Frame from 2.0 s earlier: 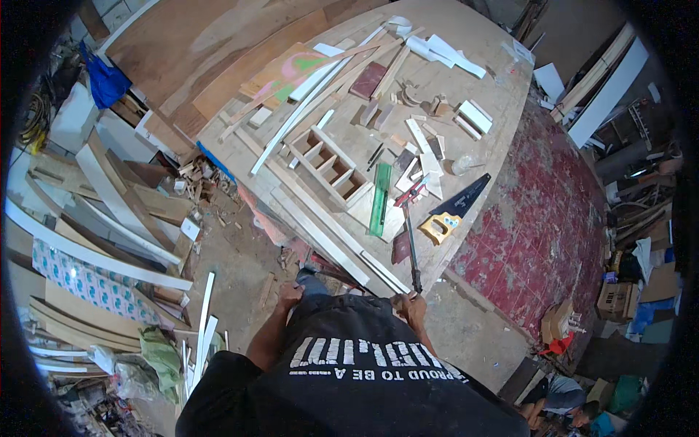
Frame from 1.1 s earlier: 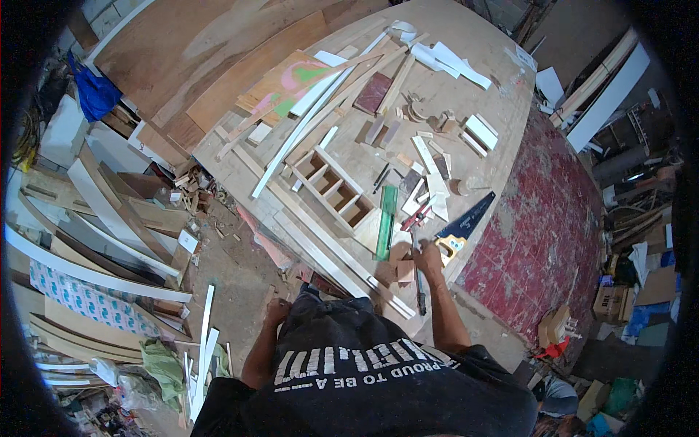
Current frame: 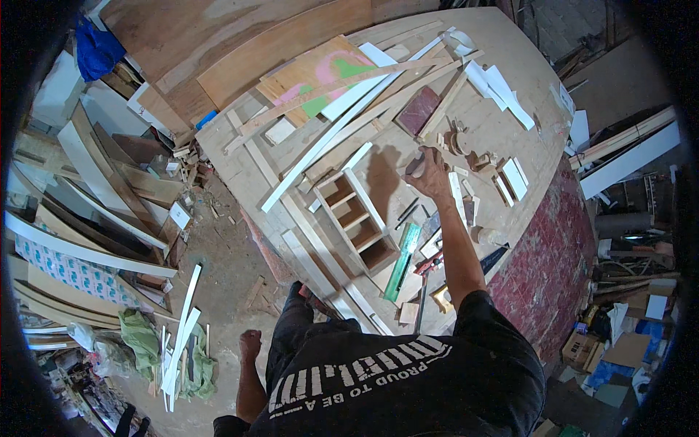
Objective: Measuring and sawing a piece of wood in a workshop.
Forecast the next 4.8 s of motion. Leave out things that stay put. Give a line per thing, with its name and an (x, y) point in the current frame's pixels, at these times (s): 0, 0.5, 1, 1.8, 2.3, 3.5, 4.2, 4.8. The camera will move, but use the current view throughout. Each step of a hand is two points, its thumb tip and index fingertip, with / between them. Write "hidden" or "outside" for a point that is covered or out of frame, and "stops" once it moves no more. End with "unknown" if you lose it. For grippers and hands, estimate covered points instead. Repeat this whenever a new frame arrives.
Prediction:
small dark-faced wood block: (415, 168) (390, 259) (379, 260) (373, 254) stops
small dark-faced wood block: (427, 166) (427, 166) (427, 166) (427, 166) (427, 166) (427, 181) (391, 262) (382, 256)
left hand: (258, 331)/(259, 333) (270, 320)/(267, 320) (264, 315)/(261, 315) (263, 320)/(260, 321) (262, 322)/(260, 322) (260, 337)/(260, 340) (257, 323)/(254, 321) (265, 321)/(262, 321)
right hand: (408, 180)/(423, 150) (385, 268)/(411, 241) (367, 268)/(393, 240) (361, 260)/(386, 239) (360, 259)/(385, 236) (418, 194)/(434, 164) (369, 273)/(394, 240) (371, 269)/(392, 238)

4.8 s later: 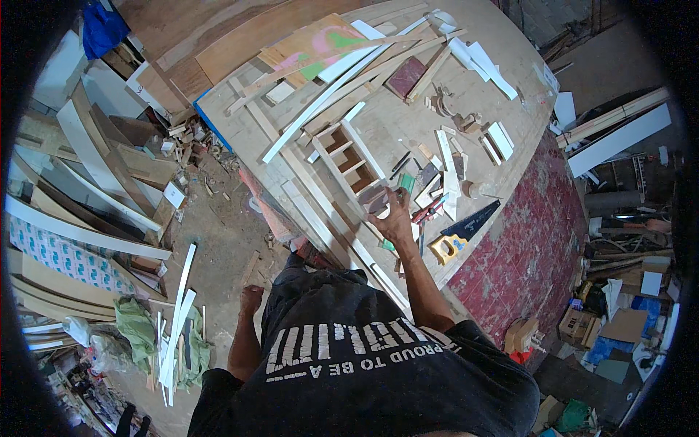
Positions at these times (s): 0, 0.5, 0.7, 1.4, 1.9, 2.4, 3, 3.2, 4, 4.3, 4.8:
left hand: (263, 288)/(260, 290) (260, 294)/(257, 296) (260, 295)/(256, 296) (253, 289)/(250, 288) (357, 227)/(359, 205) (360, 231)/(370, 202) (337, 227)/(324, 198) (314, 249)/(293, 228) unknown
right hand: (370, 217)/(388, 187) (372, 214)/(392, 190) (372, 210)/(389, 193) (362, 218)/(378, 193) (388, 278)/(406, 261) (407, 302)/(423, 291) (410, 298)/(426, 288) (414, 294)/(429, 285) (423, 286)/(430, 278) stops

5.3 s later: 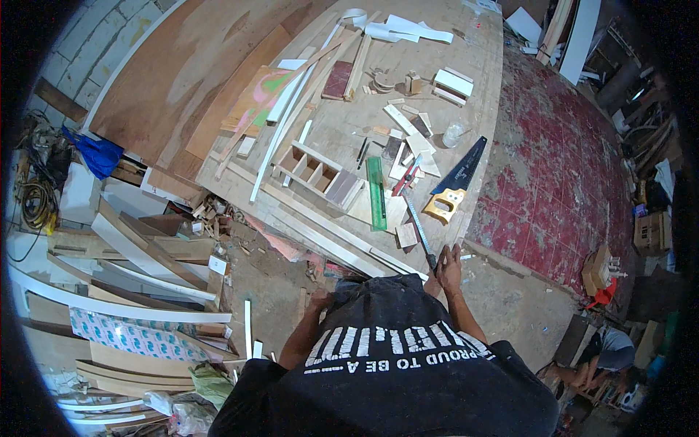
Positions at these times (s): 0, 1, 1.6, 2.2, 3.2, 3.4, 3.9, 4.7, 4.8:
left hand: (332, 295)/(327, 296) (328, 225)/(332, 229) (341, 203)/(337, 205) (342, 198)/(334, 204) (337, 193)/(334, 195) (337, 198)/(334, 197) stops
right hand: (441, 258)/(446, 244) (415, 207)/(417, 200) (359, 180)/(356, 174) stops

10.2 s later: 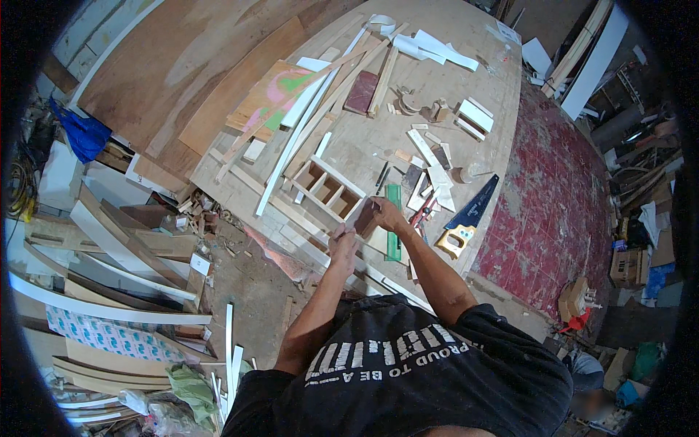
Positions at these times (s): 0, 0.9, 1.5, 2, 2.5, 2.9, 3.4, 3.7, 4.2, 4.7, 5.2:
left hand: (354, 231)/(345, 224) (351, 237)/(347, 232) (364, 249)/(357, 222) (358, 252)/(355, 222) (315, 320)/(304, 309) (314, 315)/(304, 313) (380, 282)/(385, 272) (379, 280)/(379, 276) (379, 281)/(380, 276) (383, 282)/(382, 277) (385, 284)/(384, 278)
right hand: (375, 213)/(370, 199) (379, 222)/(372, 203) (390, 241)/(394, 218) (436, 308)/(443, 294) (411, 303)/(412, 297) (415, 306)/(415, 298) (427, 312)/(429, 309) (424, 310)/(426, 307) stops

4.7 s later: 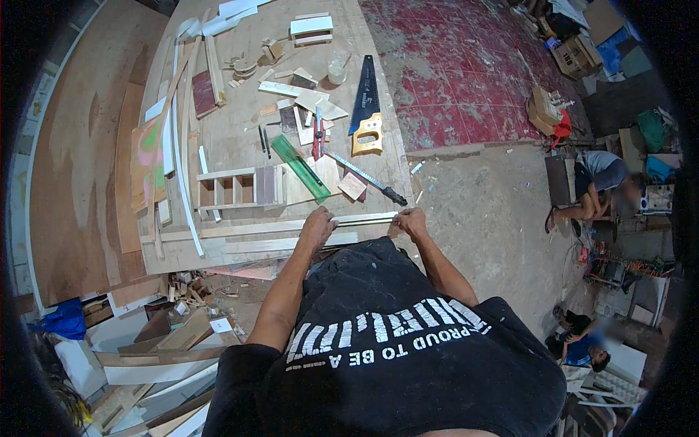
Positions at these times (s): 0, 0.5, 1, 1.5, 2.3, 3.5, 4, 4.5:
left hand: (336, 224)/(333, 220) (339, 224)/(335, 219) (336, 220)/(339, 217) (342, 225)/(340, 222) (344, 227)/(339, 223) (355, 219)/(353, 217) (365, 220)/(357, 217) (359, 224)/(354, 219)
right hand: (397, 217)/(398, 218) (396, 217)/(398, 217) (394, 214)/(396, 212) (392, 217)/(391, 213) (391, 216)/(389, 214) (387, 217)/(385, 214) (390, 217)/(386, 213) (361, 197)/(368, 192)

